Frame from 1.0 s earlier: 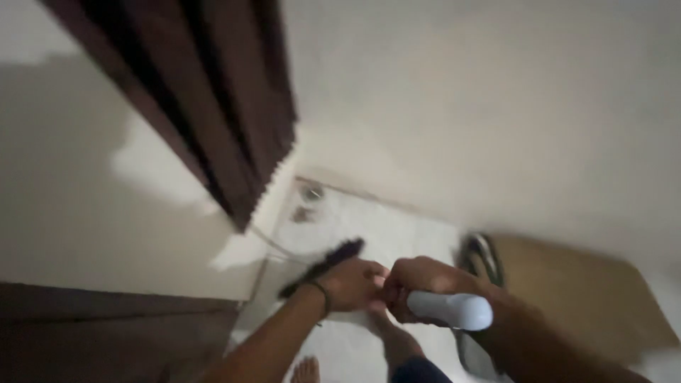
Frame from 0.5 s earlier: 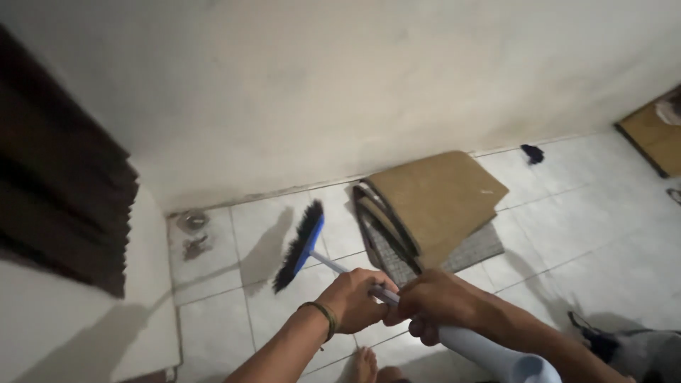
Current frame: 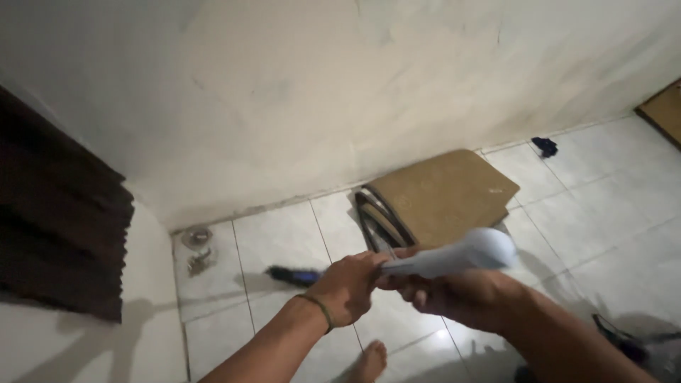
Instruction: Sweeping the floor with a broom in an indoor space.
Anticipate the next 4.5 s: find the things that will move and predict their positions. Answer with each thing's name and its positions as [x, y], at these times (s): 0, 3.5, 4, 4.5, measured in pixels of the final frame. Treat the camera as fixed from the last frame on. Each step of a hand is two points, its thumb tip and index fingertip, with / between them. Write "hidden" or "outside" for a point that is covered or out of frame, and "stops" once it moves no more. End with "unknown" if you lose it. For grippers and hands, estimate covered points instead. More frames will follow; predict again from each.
folded tan and grey mats: [438, 202] [447, 193] [439, 184] [458, 150]
right hand: [410, 298]/[389, 281] [460, 213]/[457, 215] [418, 203]/[410, 210] [426, 171]/[411, 187]

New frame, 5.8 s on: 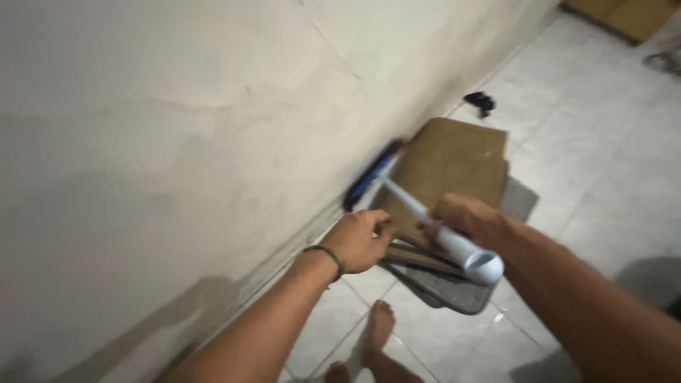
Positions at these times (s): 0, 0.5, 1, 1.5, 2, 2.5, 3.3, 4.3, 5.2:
blue broom with black bristles: [416, 207] [417, 197] [399, 216] [400, 234] [404, 261] [398, 250] [354, 303] [363, 338] [312, 375]
left hand: [393, 233]/[390, 220] [376, 202]/[371, 210] [353, 204]/[350, 211] [340, 224]/[339, 229] [349, 248]/[349, 249] [345, 261]/[342, 266] [309, 300]/[311, 303] [282, 365]/[284, 373] [270, 369]/[271, 370]
right hand: [429, 216]/[423, 227] [445, 218]/[438, 224] [427, 235]/[426, 245] [422, 261]/[417, 272] [420, 285]/[418, 291] [405, 290]/[407, 298] [379, 322]/[380, 317] outside/[393, 369] outside

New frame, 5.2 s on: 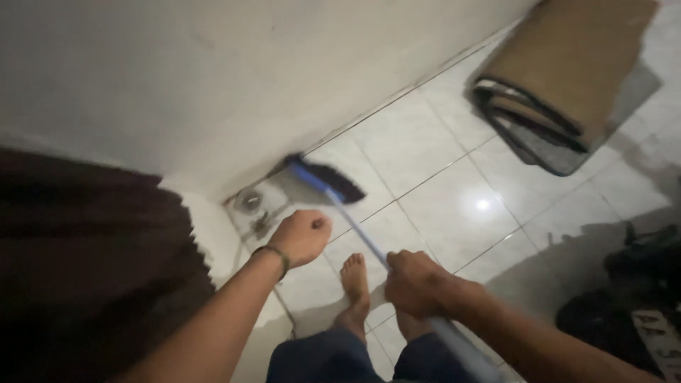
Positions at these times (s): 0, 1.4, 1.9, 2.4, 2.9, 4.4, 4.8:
blue broom with black bristles: [367, 240] [562, 212] [566, 201] [558, 212] outside outside outside
left hand: [330, 225]/[329, 228] [494, 179]/[487, 182] [511, 166]/[499, 172] [516, 172]/[503, 176] [618, 168]/[595, 177] outside outside
right hand: [396, 290]/[403, 277] [553, 248]/[549, 252] [591, 238]/[581, 238] [576, 246]/[564, 250] outside outside outside

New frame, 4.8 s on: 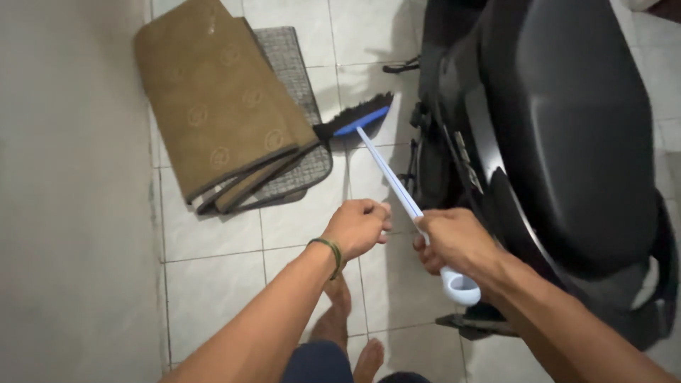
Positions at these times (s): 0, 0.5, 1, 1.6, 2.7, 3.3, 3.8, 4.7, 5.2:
blue broom with black bristles: [394, 182] [435, 197] [461, 196] [521, 193] [417, 368] outside outside outside outside
left hand: [387, 206]/[390, 216] [437, 197]/[440, 197] [444, 201]/[449, 206] [471, 209]/[490, 225] [399, 358]/[407, 355] outside outside outside outside
right hand: [421, 219]/[415, 231] [465, 247]/[455, 249] [519, 281]/[510, 293] [556, 264]/[553, 253] outside outside/[392, 380] outside outside unknown

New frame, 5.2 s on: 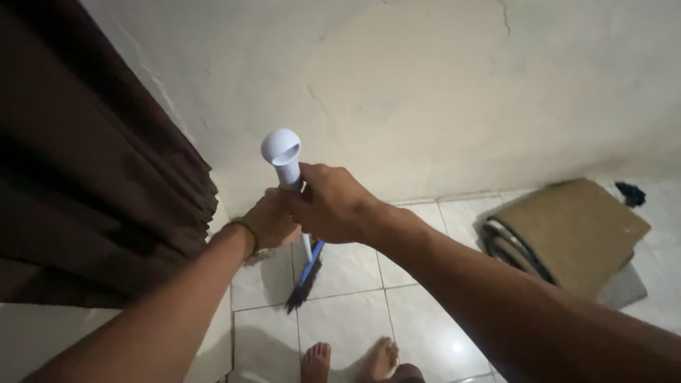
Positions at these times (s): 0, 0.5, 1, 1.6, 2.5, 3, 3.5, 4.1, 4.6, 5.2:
blue broom with black bristles: [301, 226] [292, 228] [348, 245] [402, 279] [438, 309] [431, 324] [448, 334] [457, 328] [412, 329] [418, 323]
left hand: [304, 225]/[307, 216] [301, 223]/[299, 208] [351, 262]/[353, 260] [390, 282]/[387, 282] [418, 309]/[416, 306] [409, 321]/[411, 318] [429, 331]/[427, 330] [435, 326]/[435, 323] [409, 333]/[402, 326] [437, 348]/[428, 324]
right hand: [271, 195]/[291, 201] [269, 199]/[291, 203] [345, 237]/[346, 253] [422, 283]/[415, 295] [505, 358]/[511, 354] [482, 365]/[486, 362] outside/[522, 381] [502, 341]/[512, 374] [451, 349]/[453, 368] [454, 359]/[461, 363]

